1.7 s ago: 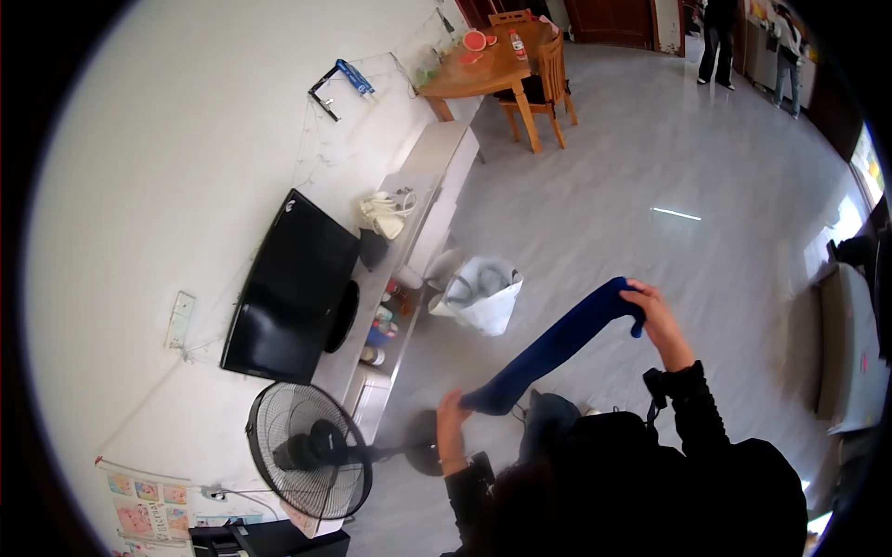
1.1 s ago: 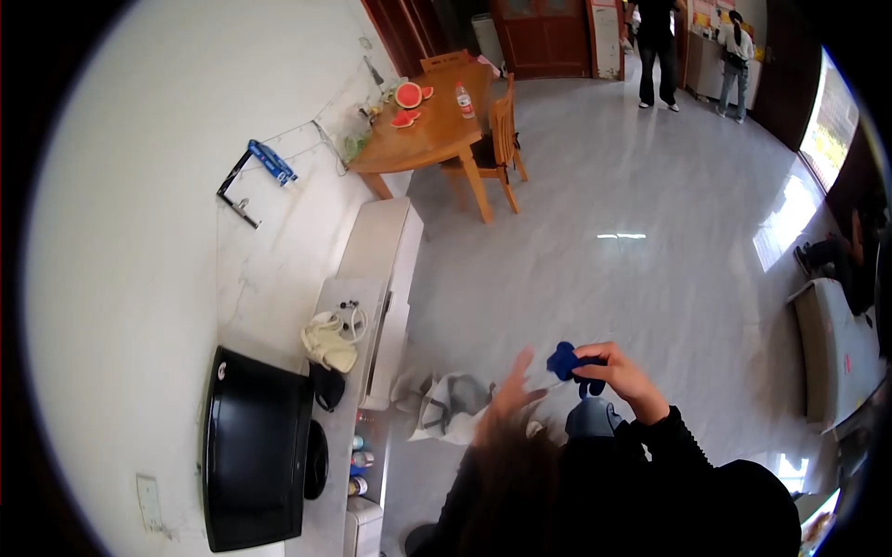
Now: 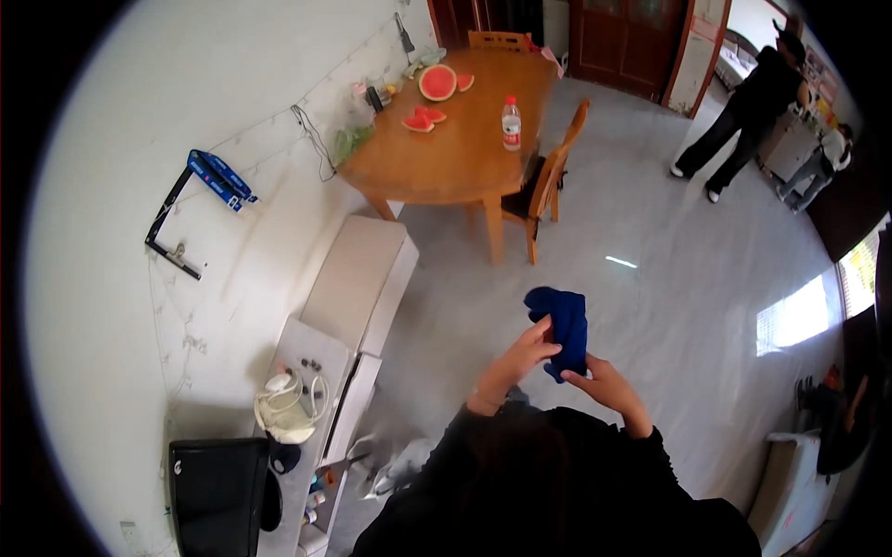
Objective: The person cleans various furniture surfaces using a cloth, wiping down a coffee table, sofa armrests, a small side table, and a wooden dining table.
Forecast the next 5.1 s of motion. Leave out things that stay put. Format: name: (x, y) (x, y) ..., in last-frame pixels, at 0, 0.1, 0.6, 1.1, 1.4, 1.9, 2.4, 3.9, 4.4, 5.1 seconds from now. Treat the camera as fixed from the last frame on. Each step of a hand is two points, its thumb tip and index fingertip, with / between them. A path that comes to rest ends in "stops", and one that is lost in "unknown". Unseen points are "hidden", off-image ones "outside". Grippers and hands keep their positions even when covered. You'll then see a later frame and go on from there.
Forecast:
dark blue cloth: (564, 326) (557, 294) (448, 236) (409, 132) (427, 105) (445, 155) (383, 166) (481, 161) (470, 166) (367, 170)
left hand: (560, 346)/(569, 313) (553, 313)/(557, 278) (431, 261)/(421, 253) (367, 156)/(360, 155) (383, 121)/(379, 122) (402, 165)/(403, 164) (348, 184)/(346, 180) (485, 169)/(482, 154) (463, 169)/(470, 160) (365, 175)/(361, 167)
right hand: (566, 370)/(569, 352) (551, 333)/(557, 330) (474, 206)/(482, 218) (444, 93)/(441, 104) (462, 86)/(461, 92) (478, 144)/(481, 147) (391, 163)/(401, 151) (493, 170)/(496, 157) (484, 173)/(490, 160) (372, 166)/(376, 157)

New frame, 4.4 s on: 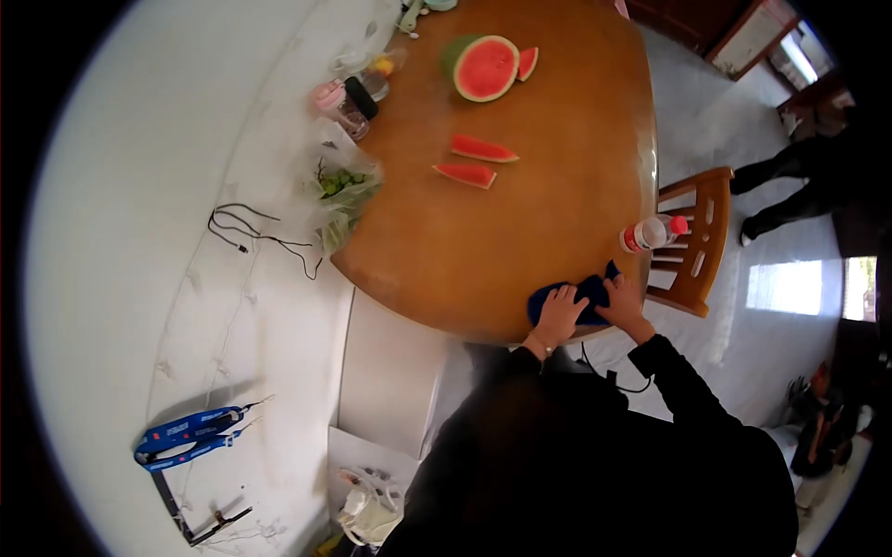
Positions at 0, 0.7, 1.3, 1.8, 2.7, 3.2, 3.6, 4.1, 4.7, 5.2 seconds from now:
dark blue cloth: (580, 299) (394, 280) (400, 282) (546, 317) (487, 341) (481, 346) (535, 353) (618, 362) (558, 421) (467, 458)
left hand: (574, 317)/(586, 300) (394, 289)/(383, 277) (392, 286)/(380, 277) (544, 310)/(539, 305) (484, 350)/(476, 343) (480, 358)/(470, 353) (539, 361)/(527, 361) (620, 381)/(605, 374) (557, 455)/(548, 442) (459, 494)/(456, 485)
right hand: (597, 308)/(605, 282) (401, 272)/(402, 249) (403, 269)/(403, 250) (559, 320)/(556, 296) (490, 343)/(488, 319) (481, 344)/(476, 321) (540, 360)/(530, 342) (624, 356)/(616, 343) (573, 408)/(565, 395) (468, 419)/(468, 416)

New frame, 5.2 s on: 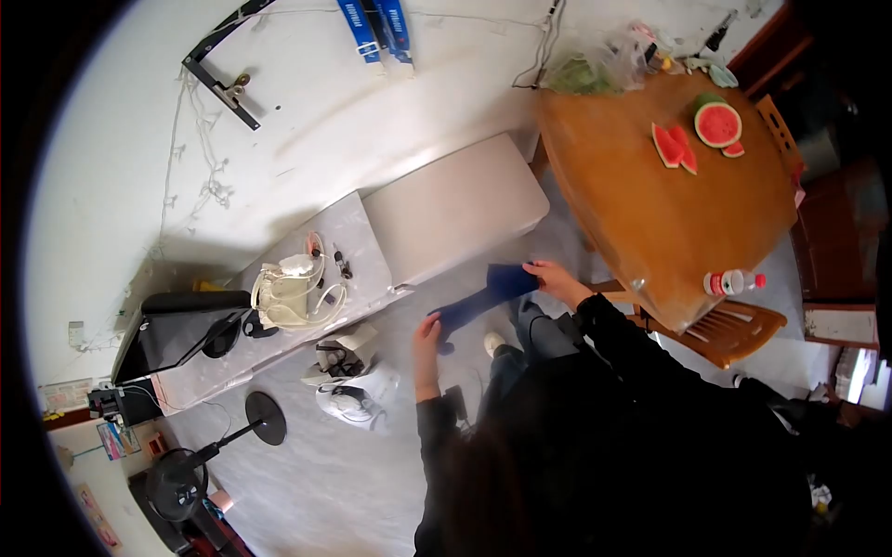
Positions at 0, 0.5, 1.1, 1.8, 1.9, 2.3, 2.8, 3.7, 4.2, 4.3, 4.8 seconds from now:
dark blue cloth: (484, 298) (439, 248) (441, 222) (418, 208) (423, 212) (411, 233) (466, 182) (499, 212) (414, 210) (400, 217) (406, 242)
left hand: (439, 323)/(442, 314) (374, 276)/(373, 274) (407, 267)/(403, 266) (401, 235)/(395, 228) (412, 247)/(405, 235) (420, 290)/(404, 269) (459, 226)/(450, 204) (462, 233)/(472, 215) (413, 267)/(400, 247) (414, 274)/(398, 257) (441, 301)/(420, 287)
right hand: (524, 266)/(520, 268) (477, 197)/(480, 200) (493, 216)/(494, 217) (430, 183)/(434, 178) (422, 203)/(430, 189) (409, 240)/(397, 224) (470, 181)/(467, 161) (508, 213)/(519, 198) (395, 213)/(392, 195) (382, 224)/(376, 208) (393, 264)/(379, 254)

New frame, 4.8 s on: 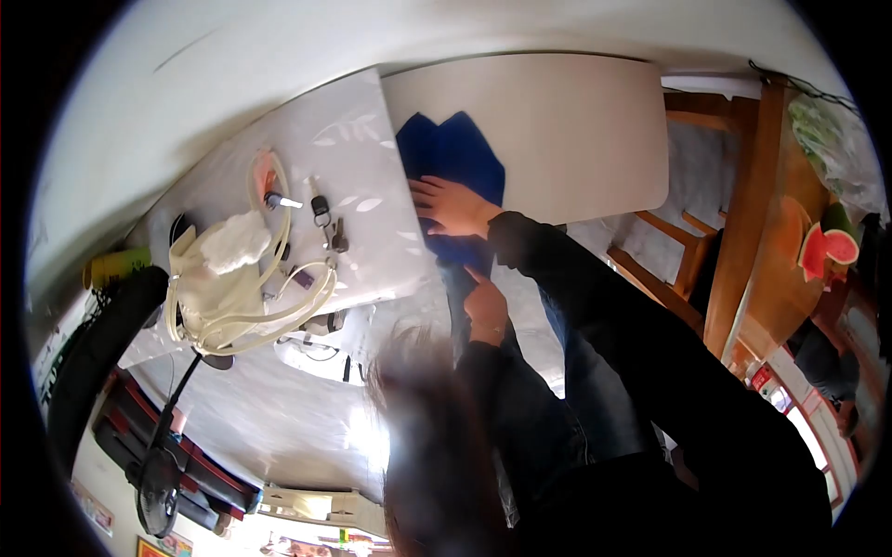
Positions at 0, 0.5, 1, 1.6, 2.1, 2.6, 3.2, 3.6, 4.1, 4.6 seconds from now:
dark blue cloth: (454, 184) (561, 117) (650, 167) (564, 178) (475, 196) (608, 189) (626, 210) (527, 272) (611, 410) (626, 508)
left hand: (492, 294)/(461, 264) (547, 225)/(530, 185) (621, 219)/(611, 194) (490, 245)/(498, 212) (455, 286)/(437, 257) (563, 251)/(566, 222) (580, 236)/(590, 216) (510, 287)/(500, 275) (553, 430)/(574, 412) (624, 504)/(633, 502)
right hand: (430, 234)/(405, 209) (551, 130)/(550, 90) (638, 163)/(658, 147) (542, 173)/(562, 140) (458, 222)/(442, 192) (614, 200)/(621, 171) (630, 218)/(650, 211) (533, 283)/(536, 251) (619, 410)/(668, 380) (619, 514)/(625, 510)

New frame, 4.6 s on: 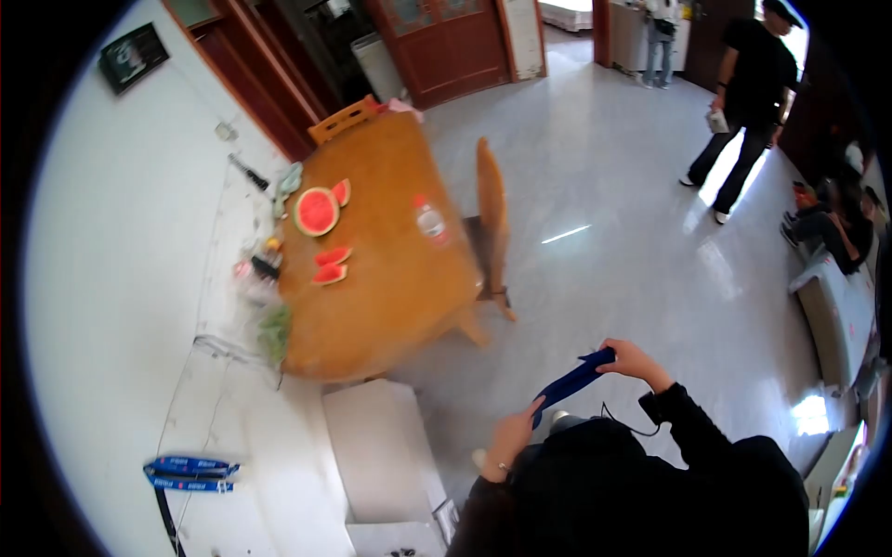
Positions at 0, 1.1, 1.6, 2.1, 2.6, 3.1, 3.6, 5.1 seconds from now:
dark blue cloth: (571, 380) (502, 199) (494, 199) (488, 169) (489, 172) (502, 206) (504, 184) (449, 88)
left hand: (531, 415)/(540, 394) (512, 216)/(495, 216) (508, 218)/(496, 217) (496, 165)/(486, 166) (499, 169)/(488, 171) (507, 208)/(495, 204) (511, 184)/(497, 183) (425, 89)/(421, 94)
right hand: (598, 370)/(603, 353) (509, 188)/(506, 180) (497, 207)/(485, 204) (483, 158)/(476, 157) (484, 166)/(477, 166) (514, 202)/(495, 201) (507, 169)/(497, 172) (462, 77)/(463, 78)

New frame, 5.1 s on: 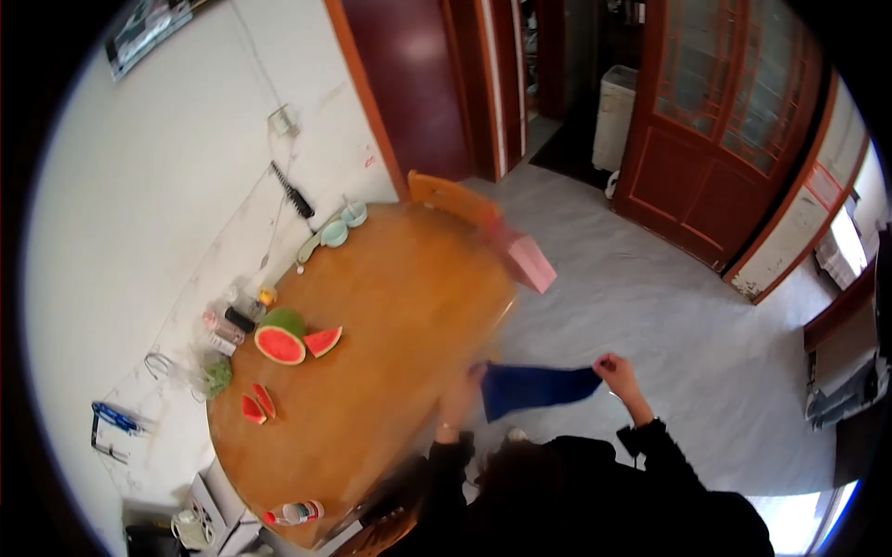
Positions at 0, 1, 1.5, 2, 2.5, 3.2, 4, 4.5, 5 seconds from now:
dark blue cloth: (535, 387) (378, 379) (383, 384) (383, 386) (386, 387) (403, 385) (473, 284) (427, 253) (425, 248)
left hand: (485, 367)/(477, 361) (376, 425)/(370, 431) (387, 393)/(366, 399) unknown
right hand: (594, 366)/(597, 364) (368, 339)/(365, 328) (376, 371)/(364, 356) (375, 373)/(363, 359) (386, 371)/(372, 359) (410, 382)/(394, 368) (487, 278)/(481, 271) (427, 250)/(424, 240) (426, 250)/(423, 241)

